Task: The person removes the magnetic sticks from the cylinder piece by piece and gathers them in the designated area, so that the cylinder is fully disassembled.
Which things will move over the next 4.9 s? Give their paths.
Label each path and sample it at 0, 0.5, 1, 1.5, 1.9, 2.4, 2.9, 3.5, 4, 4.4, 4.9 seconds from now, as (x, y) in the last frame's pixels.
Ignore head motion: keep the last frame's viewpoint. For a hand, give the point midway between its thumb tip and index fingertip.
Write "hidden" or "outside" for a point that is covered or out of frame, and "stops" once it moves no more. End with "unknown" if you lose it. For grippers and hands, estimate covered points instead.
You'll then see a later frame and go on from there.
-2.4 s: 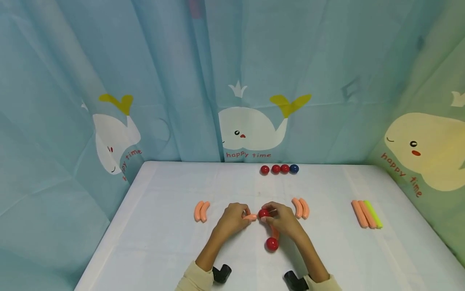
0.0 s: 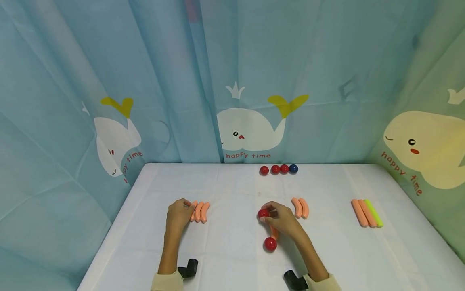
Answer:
red magnetic ball: (263, 214) (263, 214) (263, 214) (263, 214) (258, 217) (253, 220) (252, 220) (253, 219) (251, 215) (249, 204) (250, 182)
left hand: (202, 206) (202, 203) (233, 203) (251, 219) (253, 218) (257, 219) (265, 221) (266, 220) (264, 216) (262, 205) (260, 182)
right hand: (271, 215) (271, 215) (273, 214) (280, 225) (277, 225) stops

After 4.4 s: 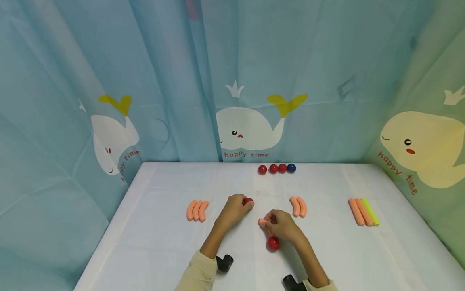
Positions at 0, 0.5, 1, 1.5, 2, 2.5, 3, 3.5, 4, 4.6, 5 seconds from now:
red magnetic ball: (248, 203) (248, 181) (251, 169) stops
red magnetic ball: (273, 243) (272, 243) (272, 243) (272, 244) (272, 244) (271, 244) (271, 244) (265, 240) (253, 227) (252, 214) (252, 213)
curved peach magnetic stick: (267, 226) (266, 226) (266, 225) (266, 226) (266, 225) (266, 225) (266, 225) (266, 224) (264, 222) (265, 215) (265, 214)
left hand: (260, 204) (259, 181) (262, 169) (263, 167) (263, 167) (262, 167) (258, 167) (255, 176) (252, 189) (250, 203) (254, 208)
right hand: (272, 223) (272, 224) (273, 224) (272, 224) (272, 224) (272, 224) (273, 223) (274, 221) (275, 214) (279, 209) (278, 204)

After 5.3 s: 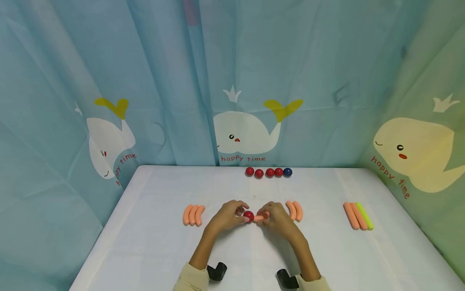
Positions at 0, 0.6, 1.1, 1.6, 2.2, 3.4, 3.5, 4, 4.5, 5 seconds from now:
red magnetic ball: (248, 217) (247, 216) (248, 216) (248, 215) (243, 212) (239, 175) (239, 174) stops
left hand: (257, 214) (260, 216) (261, 217) (260, 216) (255, 210) (252, 176) (251, 173) (250, 169) (250, 170) (246, 174)

